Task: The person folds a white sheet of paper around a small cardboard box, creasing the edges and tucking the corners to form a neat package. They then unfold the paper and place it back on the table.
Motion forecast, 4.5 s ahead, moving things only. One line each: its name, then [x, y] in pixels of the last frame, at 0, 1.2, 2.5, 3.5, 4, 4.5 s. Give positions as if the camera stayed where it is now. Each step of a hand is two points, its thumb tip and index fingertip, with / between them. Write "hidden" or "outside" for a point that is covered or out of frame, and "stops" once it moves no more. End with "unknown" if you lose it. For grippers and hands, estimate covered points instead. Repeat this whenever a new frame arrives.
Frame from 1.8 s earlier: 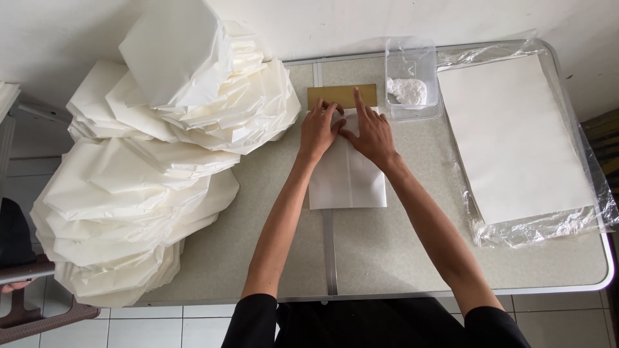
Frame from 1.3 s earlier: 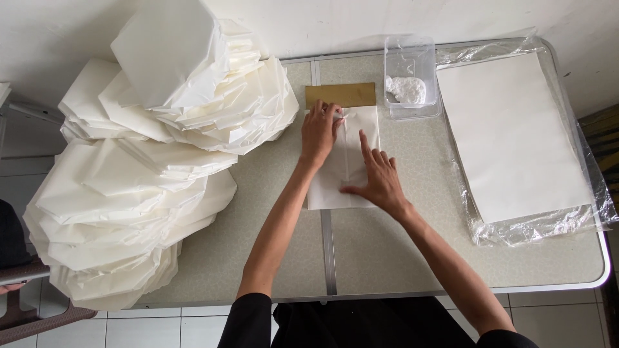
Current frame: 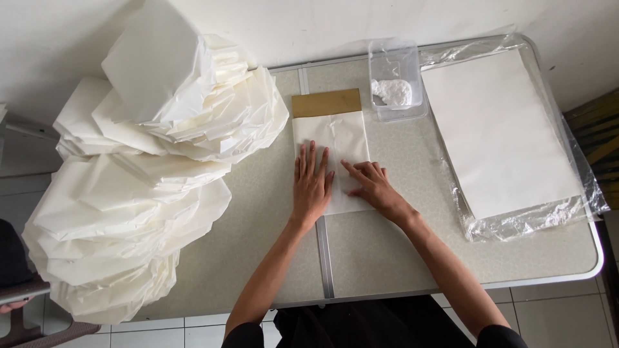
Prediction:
left hand: [333, 172]/[328, 148] [335, 223]/[318, 183] [342, 168]/[338, 155] [324, 167]/[326, 131] [323, 172]/[329, 126] [336, 174]/[335, 117]
right hand: [348, 194]/[343, 164] [357, 210]/[350, 164] [346, 173]/[351, 136] [362, 179]/[355, 148] [360, 165]/[362, 131] [340, 152]/[364, 127]

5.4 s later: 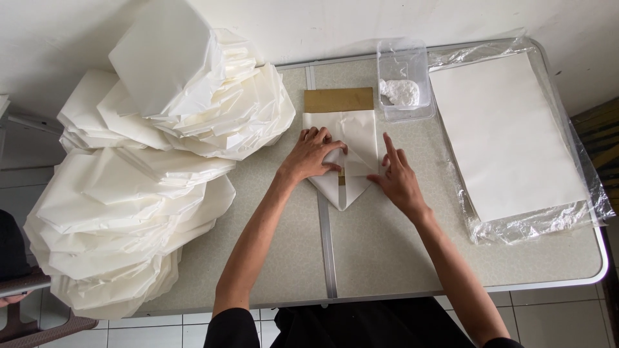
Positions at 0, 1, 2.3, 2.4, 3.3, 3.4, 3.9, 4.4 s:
left hand: [344, 172]/[341, 150] [343, 173]/[340, 149] [334, 135]/[328, 108] [334, 136]/[329, 110] [325, 162]/[327, 156] [325, 163]/[328, 154] [328, 173]/[335, 167] [332, 174]/[334, 155]
right hand: [369, 177]/[386, 135] [332, 192]/[361, 140] [325, 157]/[359, 110] [331, 152]/[369, 103] [358, 167]/[360, 159] [357, 166]/[360, 159] [359, 172]/[357, 167] [352, 170]/[354, 157]

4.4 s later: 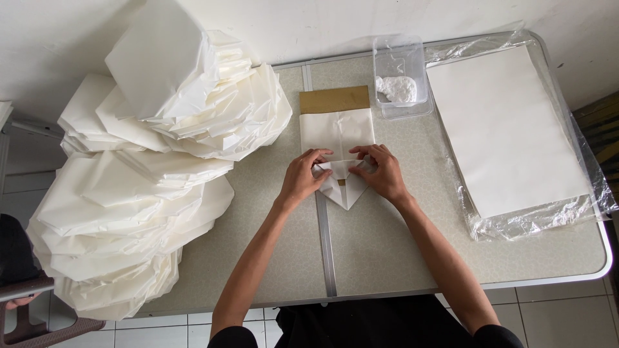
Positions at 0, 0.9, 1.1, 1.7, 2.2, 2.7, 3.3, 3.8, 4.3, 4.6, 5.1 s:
brown and yellow cardboard template: [335, 101] [328, 95] [328, 95] [328, 96] [321, 95] [322, 96] [330, 91] [329, 84] [322, 57] [333, 52] [333, 59]
folded white paper bag: [339, 153] [335, 147] [335, 147] [335, 145] [332, 143] [335, 143] [337, 141] [335, 138] [328, 125] [338, 121] [341, 127]
left hand: [330, 173]/[333, 154] [340, 163]/[336, 155] [340, 163]/[336, 155] [339, 164]/[338, 157] [343, 182]/[339, 155] [331, 180]/[337, 181] [331, 178]/[310, 155] [322, 173]/[306, 154] [315, 170]/[300, 156] [314, 165]/[302, 153] [305, 172]/[320, 168]
right hand: [351, 169]/[352, 155] [345, 206]/[343, 198] [343, 201]/[343, 198] [339, 173]/[340, 169] [341, 167]/[346, 143] [351, 174]/[352, 165] [355, 174]/[370, 136] [355, 175]/[373, 138] [365, 165]/[380, 131] [364, 162]/[367, 144] [369, 161]/[372, 148]

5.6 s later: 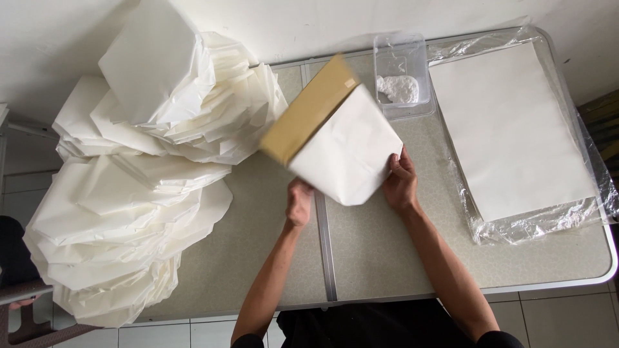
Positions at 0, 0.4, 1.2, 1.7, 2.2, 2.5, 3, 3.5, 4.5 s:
brown and yellow cardboard template: [309, 110] [262, 156] [270, 145] [263, 136] [305, 172] [337, 184] [337, 178] stops
folded white paper bag: [348, 147] [325, 158] [327, 149] [361, 144] [419, 108] [439, 95] [366, 90] [204, 32] [141, 66]
left hand: [293, 192]/[310, 174] [255, 178]/[250, 170] [255, 168]/[251, 161] [192, 164]/[186, 148] [266, 142]/[263, 135] [293, 137]/[307, 139] [323, 160]/[288, 126] [322, 167]/[319, 162] [326, 167]/[322, 169]
right hand: [395, 149]/[388, 138] [364, 165]/[360, 148] [372, 161]/[370, 148] [394, 147]/[394, 138] [449, 145]/[453, 138] [430, 148]/[452, 135] [384, 147]/[402, 117] [226, 109]/[291, 36] [298, 124]/[291, 111]

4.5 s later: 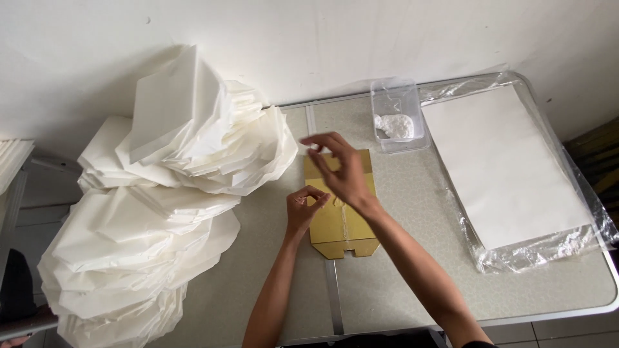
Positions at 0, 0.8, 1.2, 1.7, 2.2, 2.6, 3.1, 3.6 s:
brown and yellow cardboard template: [342, 206] [342, 206] [342, 206] [342, 206] [342, 206] [343, 241] [358, 238] [386, 229]
flat white paper sheet: [504, 165] [503, 165] [507, 165] [406, 164] [358, 184] [359, 182] [358, 184] [356, 179]
left hand: [330, 195]/[327, 197] [342, 194]/[343, 193] [347, 198]/[347, 201] [308, 186]/[317, 190] [329, 196]/[335, 180] [343, 193]/[341, 169] [343, 190]/[341, 167] [331, 187]/[331, 167]
right hand: [306, 154]/[300, 143] [431, 163]/[440, 149] [461, 151]/[458, 151] [365, 188]/[366, 188] [331, 236]/[330, 230] [338, 260]/[337, 254] [349, 262]/[352, 261] [403, 278]/[406, 282]

